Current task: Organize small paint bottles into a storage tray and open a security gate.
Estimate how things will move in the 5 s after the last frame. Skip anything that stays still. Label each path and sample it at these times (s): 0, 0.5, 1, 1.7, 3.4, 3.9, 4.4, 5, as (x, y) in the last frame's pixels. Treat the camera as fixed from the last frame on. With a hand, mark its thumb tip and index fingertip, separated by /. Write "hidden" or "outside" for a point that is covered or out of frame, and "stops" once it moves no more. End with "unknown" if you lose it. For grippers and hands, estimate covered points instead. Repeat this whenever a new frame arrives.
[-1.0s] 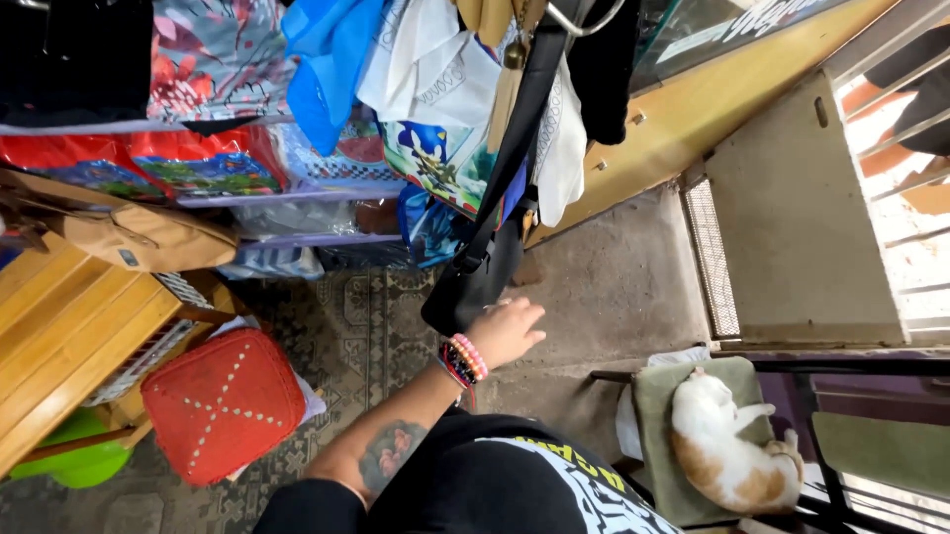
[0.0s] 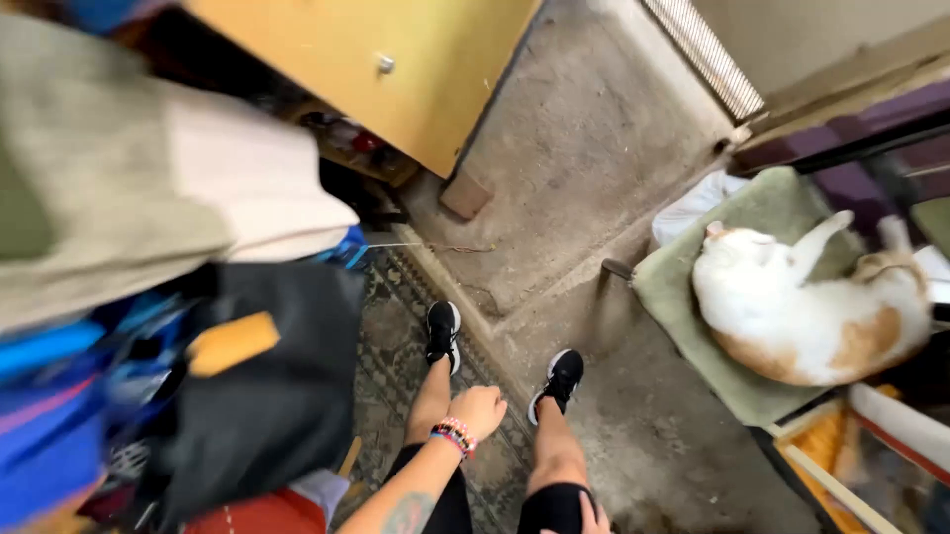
key on a red and white cord: (438, 248) (468, 209) (609, 192) (913, 239) outside outside outside outside
left hand: (501, 403)/(492, 407) (421, 238)/(417, 237) (608, 231)/(598, 251) (551, 255)/(532, 257) unknown

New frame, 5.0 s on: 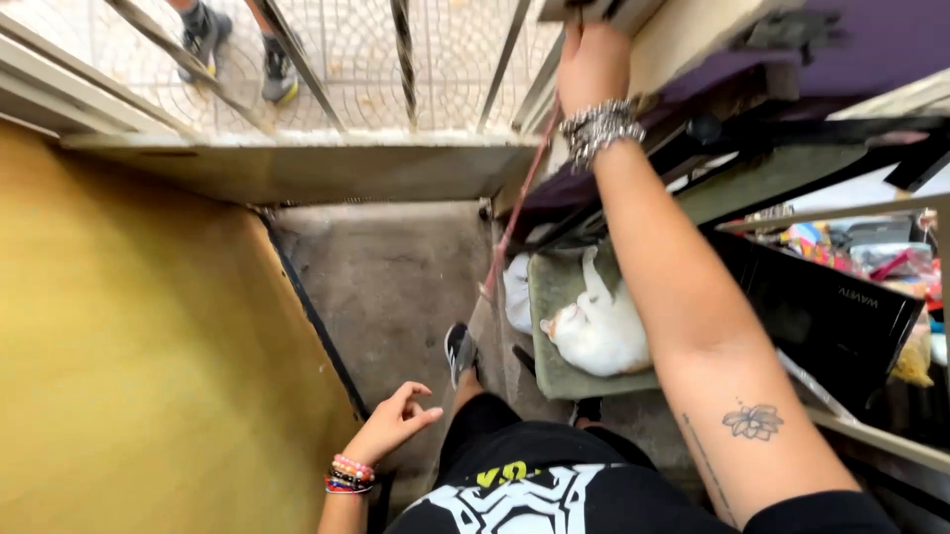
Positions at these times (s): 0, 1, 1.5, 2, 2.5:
key on a red and white cord: (508, 234) (519, 232) (514, 249) (539, 311) (552, 348)
barred metal security gate: (334, 89) (334, 89) outside (277, 21) (288, 70)
left hand: (438, 413)/(429, 400) outside outside outside (593, 220)/(569, 192)
right hand: (572, 17)/(561, 73) (561, 45)/(564, 70) (560, 75)/(555, 99) (591, 191)/(572, 207) (584, 216)/(575, 186)

